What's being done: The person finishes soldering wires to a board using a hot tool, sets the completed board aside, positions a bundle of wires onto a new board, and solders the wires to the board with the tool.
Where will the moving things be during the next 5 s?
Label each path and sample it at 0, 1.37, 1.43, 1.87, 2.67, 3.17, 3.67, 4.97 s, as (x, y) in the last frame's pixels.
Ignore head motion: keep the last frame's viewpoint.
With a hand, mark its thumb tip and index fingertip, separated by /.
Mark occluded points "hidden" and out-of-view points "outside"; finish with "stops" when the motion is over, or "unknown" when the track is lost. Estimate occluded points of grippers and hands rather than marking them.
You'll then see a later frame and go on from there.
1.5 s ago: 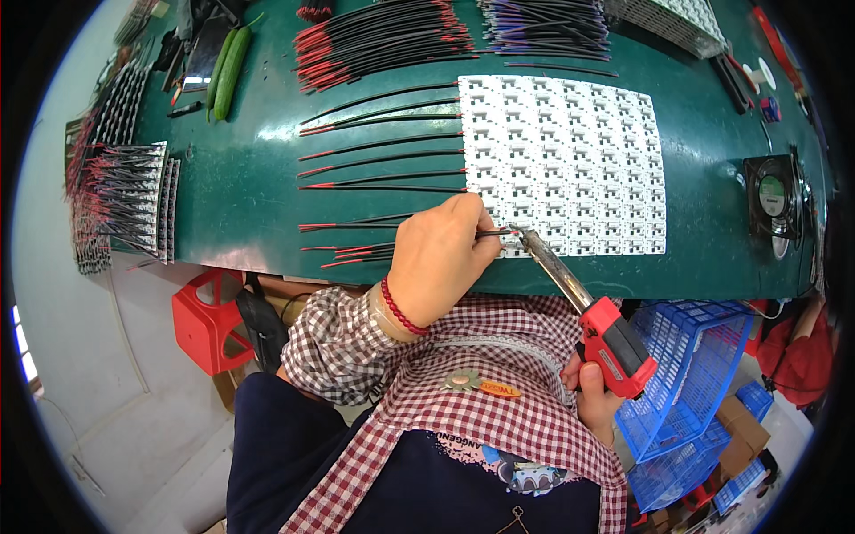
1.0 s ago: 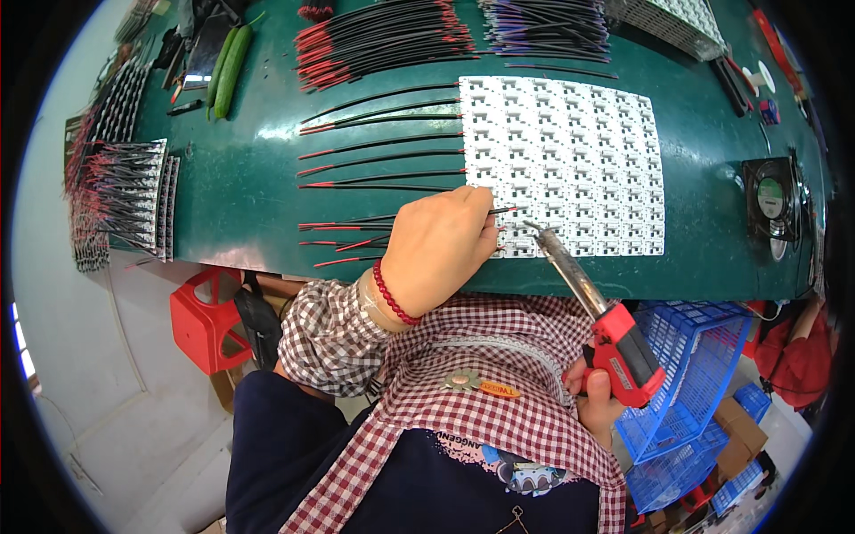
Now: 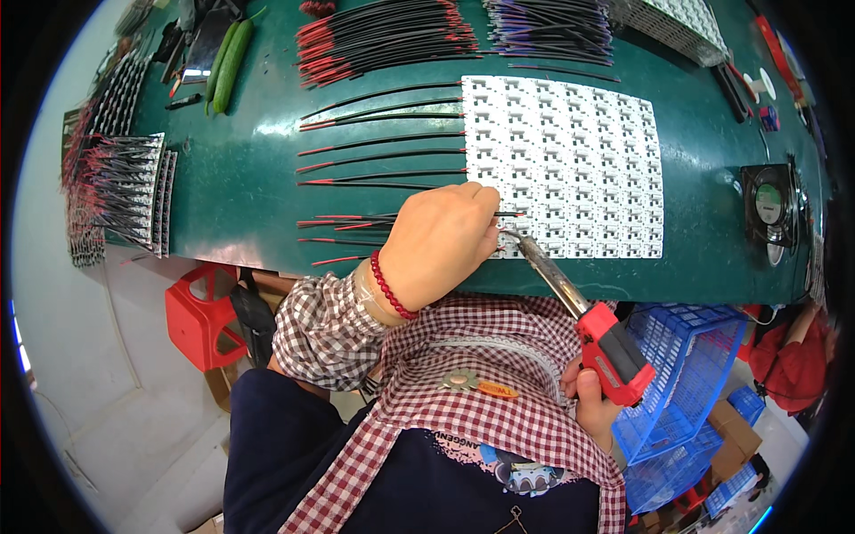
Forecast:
red soldering gun: (603, 338) (643, 330) (641, 327) (609, 319) (609, 318) (601, 323) (627, 320) (709, 319)
small bunch of red-tipped black wires: (421, 218) (420, 225) (418, 229) (419, 236) (416, 234) (405, 213) hidden hidden
left hand: (488, 223)/(482, 217) (486, 212)/(482, 204) (482, 206)/(481, 197) (486, 215)/(476, 211) (482, 217)/(472, 212) (481, 213)/(478, 211) (467, 217)/(487, 206) outside
right hand: (580, 374)/(581, 346) (622, 368)/(613, 329) (622, 366)/(614, 328) (590, 356)/(588, 325) (591, 353)/(579, 341) (584, 355)/(573, 356) (609, 358)/(602, 325) (697, 343)/(680, 314)

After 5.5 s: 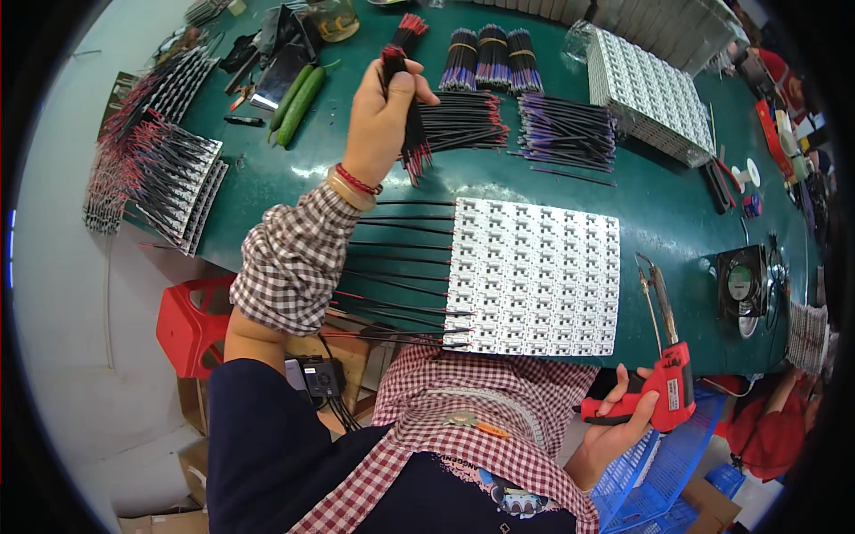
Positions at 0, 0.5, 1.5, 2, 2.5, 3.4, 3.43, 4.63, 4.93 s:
red soldering gun: (669, 371) (665, 374) (568, 390) (558, 391) (561, 395) (551, 397) (551, 397) (599, 396) (592, 390)
bundle of red-tipped black wires: (406, 115) (423, 91) (410, 294) (411, 298) (412, 290) (413, 285) (412, 285) (399, 264) (399, 292)
left hand: (407, 70)/(418, 66) (455, 78)/(455, 81) (462, 305)/(448, 289) (462, 309)/(449, 291) (462, 303)/(450, 286) (470, 302)/(458, 285) (470, 302)/(457, 285) (433, 273)/(441, 256) (442, 291)/(435, 276)
right hand: (658, 391)/(644, 370) (655, 399)/(639, 372) (554, 416)/(539, 414) (538, 417)/(532, 408) (538, 423)/(534, 415) (527, 424)/(538, 410) (527, 424)/(539, 409) (579, 422)/(576, 394) (575, 417)/(570, 390)

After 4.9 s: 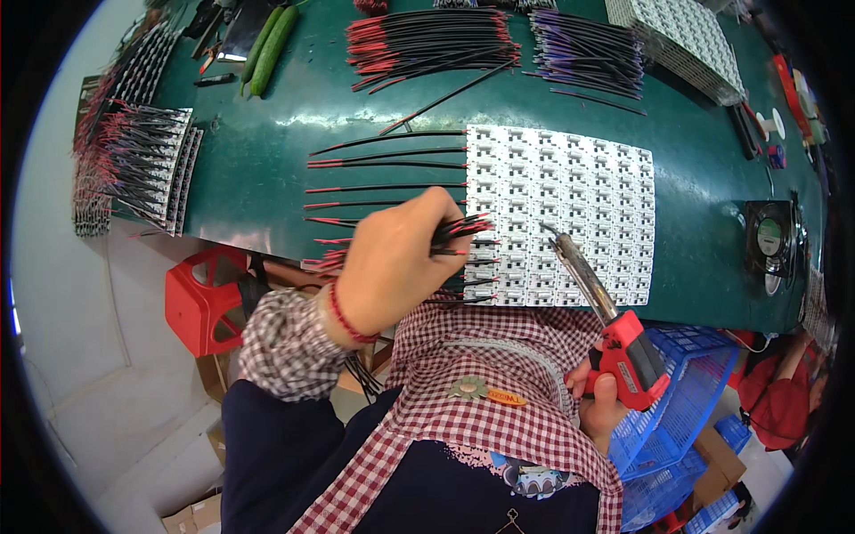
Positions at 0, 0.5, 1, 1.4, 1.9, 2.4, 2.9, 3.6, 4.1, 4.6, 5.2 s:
red soldering gun: (625, 344) (598, 331) (603, 330) (599, 329) (594, 331) (593, 331) (638, 325) (613, 311) (611, 308) (600, 307) (608, 308)
bundle of red-tipped black wires: (405, 243) (419, 234) (421, 231) (420, 226) (426, 221) (428, 220) (423, 221) (416, 215) stops
left hand: (456, 236)/(447, 220) (480, 229)/(465, 215) (482, 227)/(469, 211) (485, 224)/(469, 209) (488, 228)/(479, 206) (489, 228)/(483, 204) (482, 229)/(479, 205) (480, 210)/(469, 195) (485, 212)/(465, 203) (485, 213)/(466, 204) (484, 212)/(469, 196)
right hand: (609, 377)/(601, 342) (579, 362)/(571, 343) (584, 359)/(571, 354) (580, 362)/(568, 359) (577, 360)/(562, 363) (575, 363)/(563, 361) (631, 359)/(610, 331) (606, 342)/(590, 320) (599, 341)/(587, 321) (582, 341)/(572, 327) (602, 346)/(586, 318)

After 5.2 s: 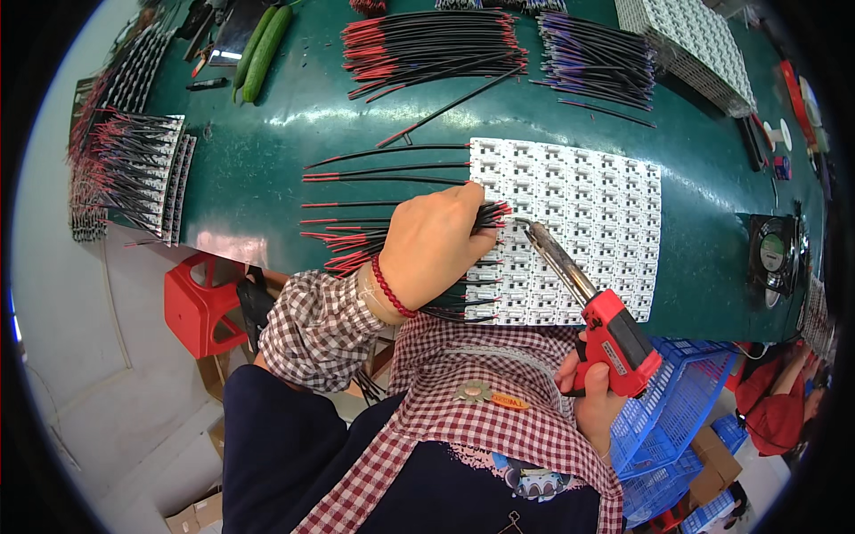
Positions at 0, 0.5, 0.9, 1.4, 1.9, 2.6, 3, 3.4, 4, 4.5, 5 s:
red soldering gun: (608, 327) (601, 324) (605, 329) (611, 332) (632, 327) (617, 320) (614, 316) (604, 312) (609, 316) (604, 318) (617, 328)
bundle of red-tipped black wires: (418, 230) (420, 232) (419, 225) (419, 221) (419, 208) (417, 219) (416, 215) (417, 218) (413, 212) stops
left hand: (487, 228)/(472, 211) (489, 229)/(473, 213) (488, 224)/(471, 210) (484, 229)/(482, 206) (479, 192)/(477, 171) (487, 213)/(472, 198) (488, 209)/(470, 202) (488, 209)/(467, 205) (487, 206)/(465, 198) (485, 206)/(470, 195) (487, 206)/(475, 192)
right hand: (599, 367)/(585, 334) (589, 362)/(576, 338) (593, 364)/(581, 337) (595, 366)/(583, 340) (622, 365)/(605, 331) (605, 357)/(590, 328) (600, 352)/(587, 325) (587, 347)/(574, 327) (599, 353)/(582, 330) (592, 352)/(570, 351) (593, 366)/(591, 334)

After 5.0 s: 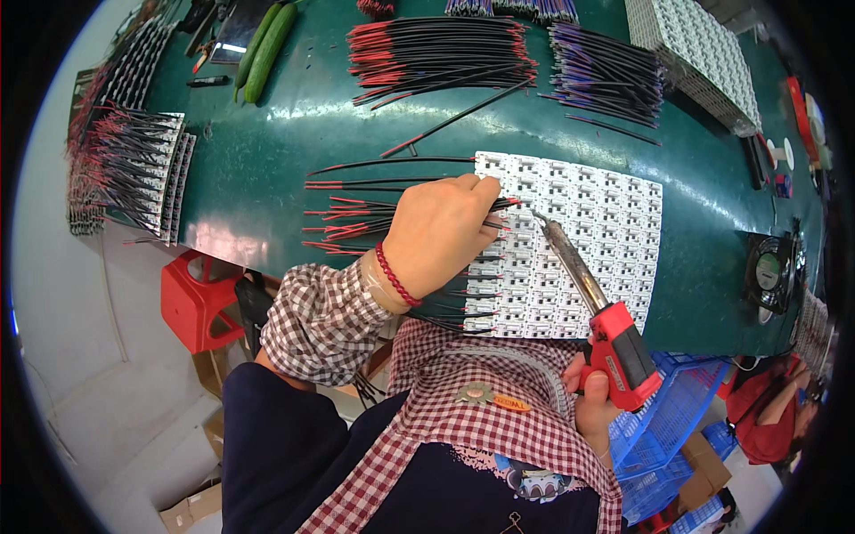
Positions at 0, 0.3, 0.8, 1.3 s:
red soldering gun: (613, 339) (621, 334) (611, 315) (596, 313)
right hand: (589, 376)/(588, 343) (604, 371)/(597, 335) (598, 347)/(577, 353) (578, 347)/(567, 337)

